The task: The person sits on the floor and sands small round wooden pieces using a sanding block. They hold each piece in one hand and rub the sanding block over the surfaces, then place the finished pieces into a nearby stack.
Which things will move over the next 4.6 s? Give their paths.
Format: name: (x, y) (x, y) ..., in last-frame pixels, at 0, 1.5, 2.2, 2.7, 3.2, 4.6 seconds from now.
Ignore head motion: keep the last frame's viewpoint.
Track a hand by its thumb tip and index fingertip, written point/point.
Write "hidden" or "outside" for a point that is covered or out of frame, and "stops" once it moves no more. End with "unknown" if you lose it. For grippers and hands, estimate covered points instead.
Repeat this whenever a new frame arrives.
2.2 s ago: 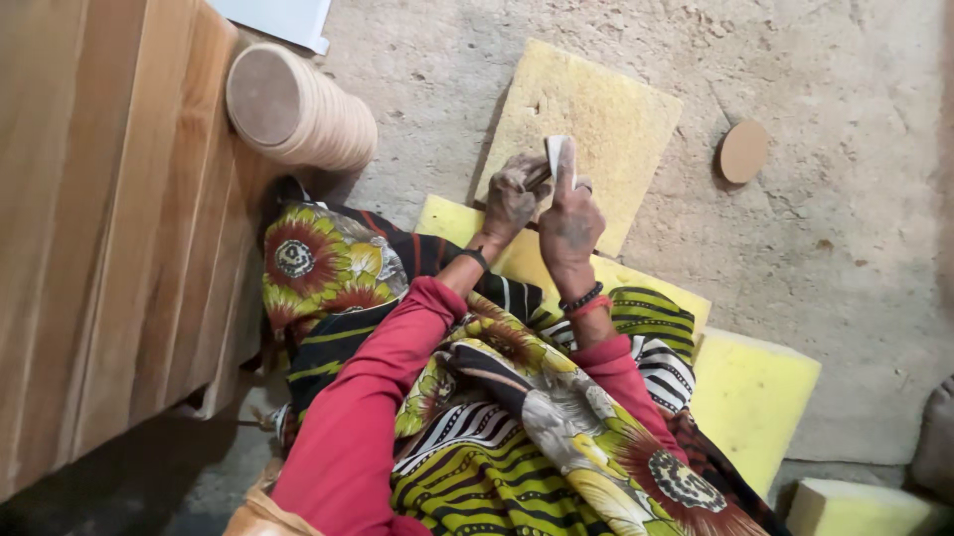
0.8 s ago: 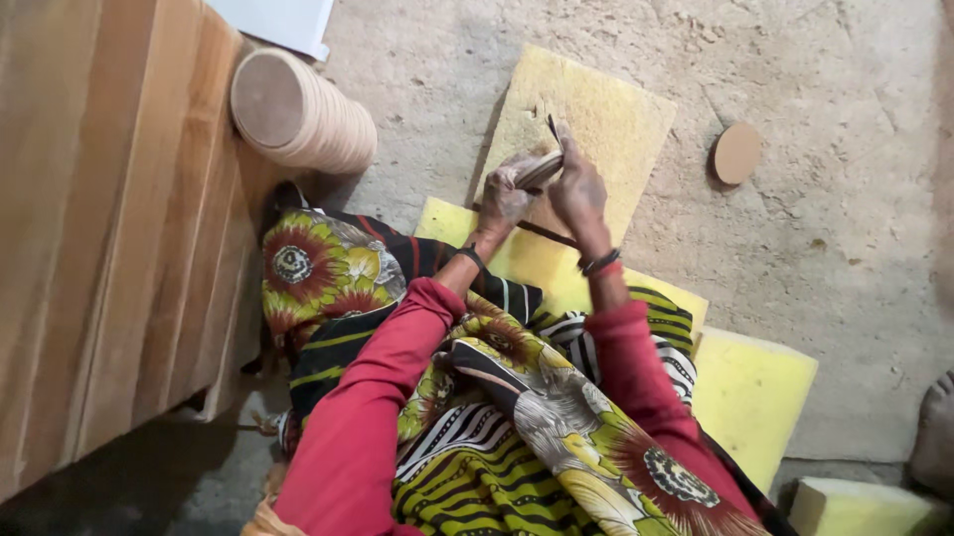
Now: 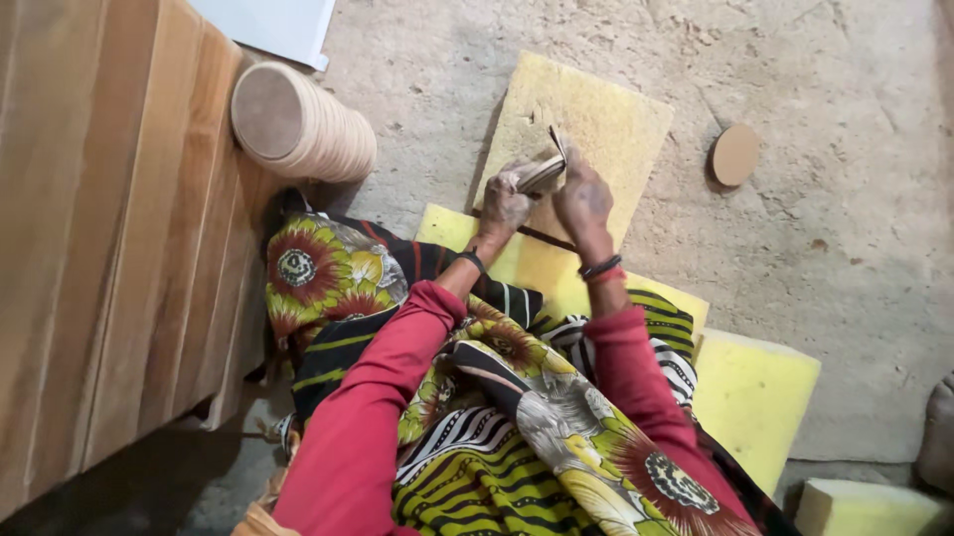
small stack of round wooden discs: (540, 176) (532, 168) (558, 179) (535, 174) stops
left hand: (537, 187)/(540, 167) (532, 197)/(528, 161) (557, 195)/(552, 157) (544, 197)/(547, 164) (533, 195)/(537, 168) (524, 190)/(548, 166)
right hand: (571, 175)/(568, 124) (539, 165)/(549, 120) (574, 181)/(570, 126) (548, 172)/(550, 130) (556, 159)/(546, 138) (572, 172)/(559, 140)

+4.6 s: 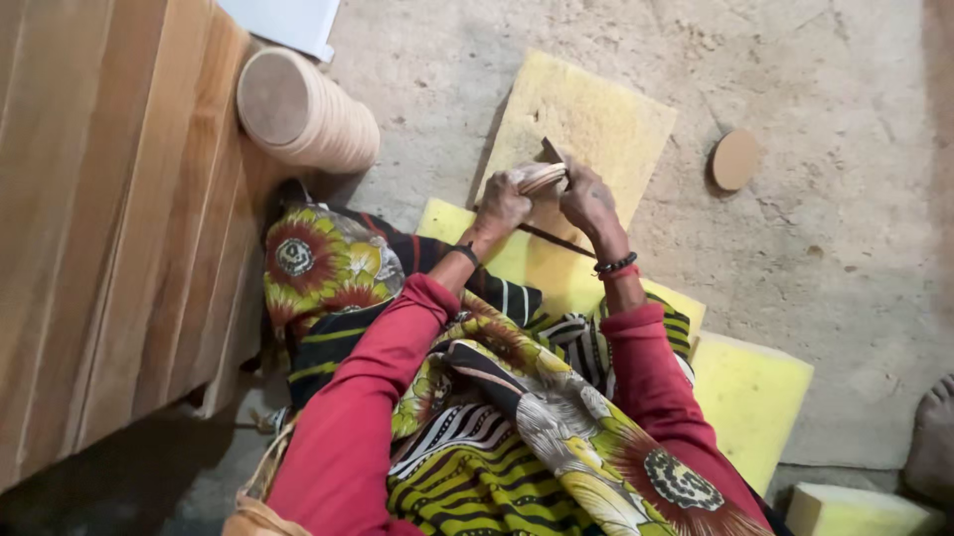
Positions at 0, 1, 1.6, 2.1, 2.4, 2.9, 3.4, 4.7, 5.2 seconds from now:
small stack of round wooden discs: (541, 179) (537, 176) (526, 179) (528, 178) (523, 180) (518, 169) (522, 167) (536, 160) (527, 168)
dark sanding block: (556, 156) (554, 151) (537, 157) (547, 156) (541, 157) (541, 146) (548, 145) (612, 134) hidden
left hand: (524, 189)/(549, 166) (540, 184)/(546, 163) (525, 185)/(534, 165) (521, 185)/(533, 169) (512, 185)/(525, 167) (523, 190)/(514, 176) (528, 191)/(515, 168) (541, 164)/(551, 151) (355, 317)/(368, 300)
right hand: (572, 173)/(560, 140) (559, 175)/(551, 144) (551, 192)/(551, 143) (529, 181)/(545, 144) (536, 171)/(548, 145) (533, 171)/(546, 127) (543, 169)/(548, 127) (593, 130)/(610, 121) unknown

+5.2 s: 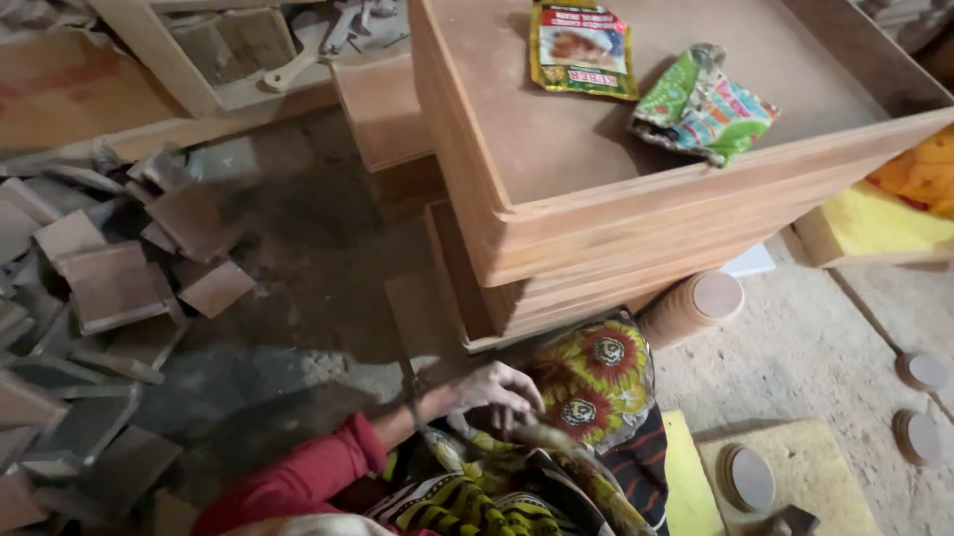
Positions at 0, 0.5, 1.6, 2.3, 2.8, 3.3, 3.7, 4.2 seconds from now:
small stack of round wooden discs: (747, 478) (747, 478) (707, 476) (710, 476) stops
dark sanding block: hidden hidden outside (713, 532) outside (727, 502) outside (739, 505)
left hand: (524, 408)/(539, 410) (550, 413)/(551, 408) (697, 456)/(698, 445) (687, 486)/(704, 442) (693, 508)/(721, 447) (685, 506)/(718, 451) (690, 510)/(719, 451) (697, 501)/(725, 446)

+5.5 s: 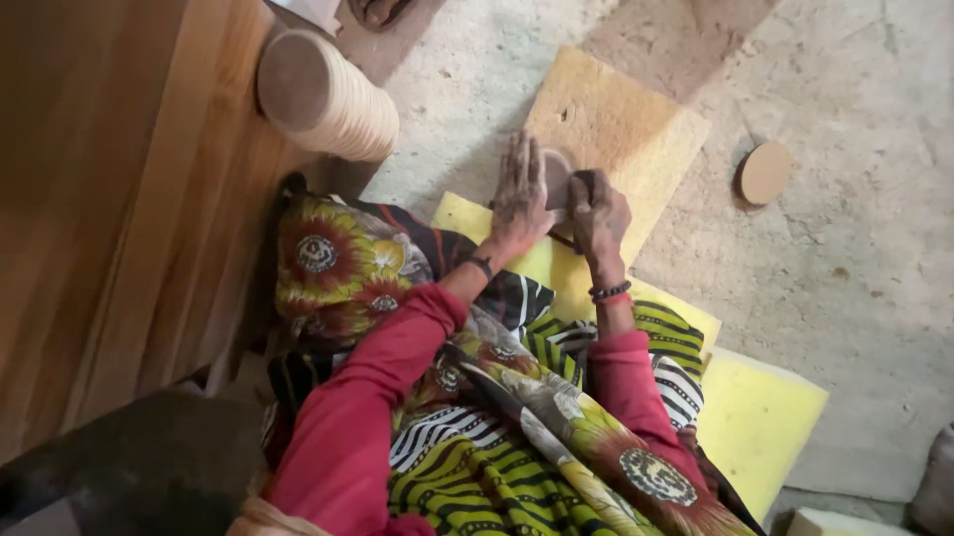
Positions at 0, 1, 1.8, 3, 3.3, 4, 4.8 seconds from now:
dark sanding block: (583, 199) (577, 152) (581, 160) (580, 161) (590, 189) (589, 210) (589, 230)
left hand: (559, 209)/(532, 137) (543, 198)/(545, 134) (556, 198)/(551, 134) (539, 199)/(547, 148) (539, 200)/(542, 153) (543, 213)/(543, 157) (550, 206)/(542, 146)
right hand: (574, 172)/(578, 172) (563, 139)/(566, 138) (571, 152)/(572, 148) (570, 151)/(573, 147) (582, 171)/(584, 168) (580, 187)/(586, 188) (589, 204)/(584, 210)

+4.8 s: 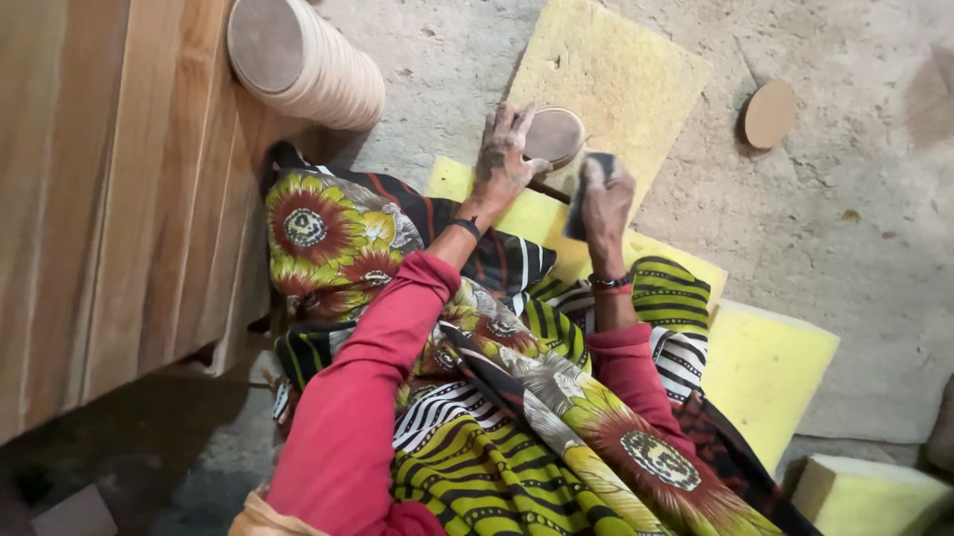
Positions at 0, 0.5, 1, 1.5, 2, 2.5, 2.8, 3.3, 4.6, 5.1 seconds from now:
small stack of round wooden discs: (552, 138) (555, 139) (564, 134) (558, 131) (560, 128) (555, 147) (550, 148) (557, 149) stops
dark sanding block: (589, 191) (580, 176) (593, 177) (602, 132) (605, 132) (598, 153) (585, 138) (596, 153) (580, 153) (576, 141)
left hand: (547, 169)/(535, 106) (557, 171)/(532, 114) (570, 166)/(539, 105) (563, 166)/(541, 99) (562, 159)/(542, 96) (556, 168)/(527, 119) (553, 166)/(537, 117) (556, 168)/(539, 118) (561, 160)/(539, 115) (559, 156)/(544, 126)
right hand: (587, 164)/(583, 170) (585, 147)/(593, 152) (605, 144)/(606, 149) (596, 103)/(602, 106) (592, 104)/(600, 104) (591, 141)/(592, 135) (579, 130)/(581, 128) (595, 144)/(592, 144) (578, 131)/(580, 130) (572, 122)/(577, 117)

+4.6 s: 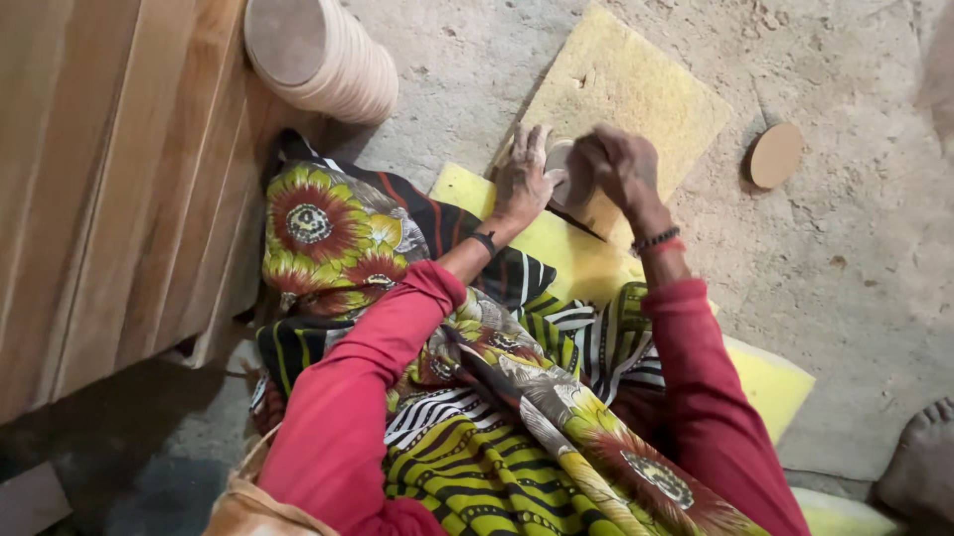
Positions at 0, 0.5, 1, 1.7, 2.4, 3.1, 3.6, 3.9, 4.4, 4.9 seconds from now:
small stack of round wooden discs: (562, 170) (562, 164) (561, 166) (577, 171) stops
dark sanding block: (584, 168) (582, 155) (594, 160) (621, 170) (620, 170) (611, 209) (624, 179) (622, 184) (618, 194) (617, 185)
left hand: (564, 172)/(548, 126) (563, 168)/(551, 137) (567, 165)/(554, 128) (562, 199)/(579, 139) (553, 201)/(572, 155) (568, 202)/(573, 147) (568, 202)/(573, 148) (567, 200)/(573, 150) (557, 183)/(572, 137) (561, 189)/(573, 140)
right hand: (585, 147)/(587, 145) (580, 136)/(585, 131) (586, 146)/(592, 142) (613, 157)/(614, 155) (611, 155)/(613, 151) (613, 184)/(615, 187) (615, 160)/(620, 157) (613, 168)/(617, 166) (613, 175)/(616, 174) (610, 164)/(615, 163)

